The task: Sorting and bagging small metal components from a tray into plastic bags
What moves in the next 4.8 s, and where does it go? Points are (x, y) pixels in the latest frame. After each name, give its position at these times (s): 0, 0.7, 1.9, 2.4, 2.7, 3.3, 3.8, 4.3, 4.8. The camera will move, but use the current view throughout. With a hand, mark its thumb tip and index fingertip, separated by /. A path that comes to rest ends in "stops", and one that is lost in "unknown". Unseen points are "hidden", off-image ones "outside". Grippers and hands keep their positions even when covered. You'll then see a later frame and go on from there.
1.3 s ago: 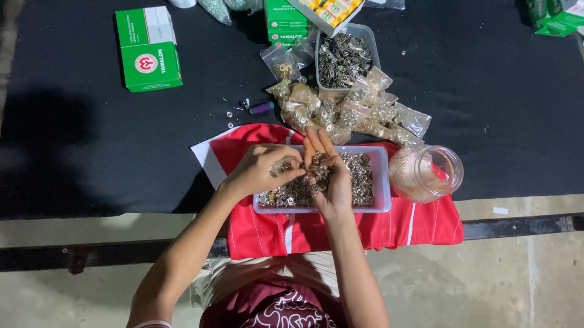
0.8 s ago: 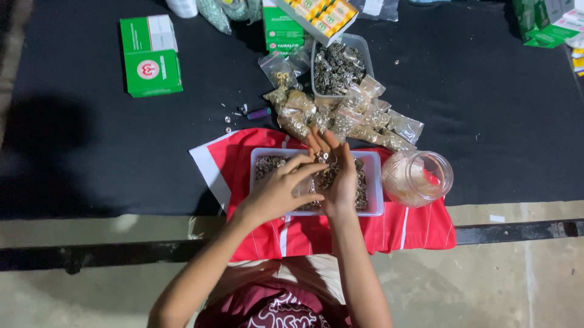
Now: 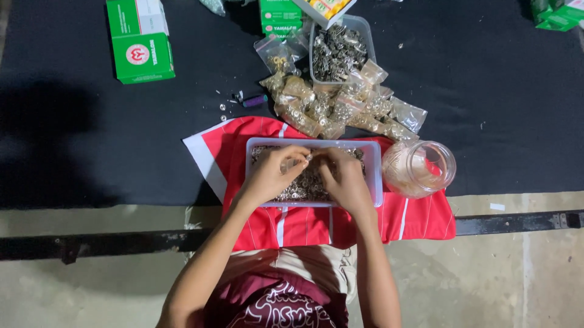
small clear plastic bag: (288, 166) hidden (283, 178) (281, 178) (280, 178) (281, 178) (279, 183) (277, 180) (274, 176)
left hand: (306, 163)/(311, 152) (266, 158)/(278, 149) (300, 181)/(306, 163) (299, 176)/(307, 163) (299, 177)/(306, 170) (298, 177)/(305, 165) (299, 180)/(306, 173) (296, 179)/(300, 172) (292, 173)/(292, 169)
right hand: (321, 161)/(311, 152) (276, 190)/(308, 162) (312, 179)/(301, 159) (308, 175)/(301, 162) (305, 179)/(298, 169) (313, 178)/(300, 158) stops

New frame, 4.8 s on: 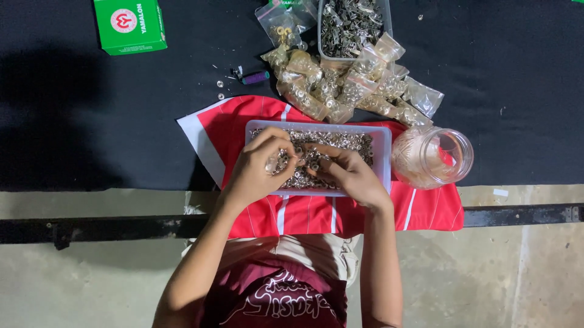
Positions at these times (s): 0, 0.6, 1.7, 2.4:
left hand: (296, 160)/(295, 156) (303, 166)/(306, 164) (298, 160)/(304, 155) (304, 165)/(310, 161)
right hand: (320, 165)/(304, 148) (323, 163)/(308, 138) (328, 161)/(311, 145) (331, 175)/(308, 145)

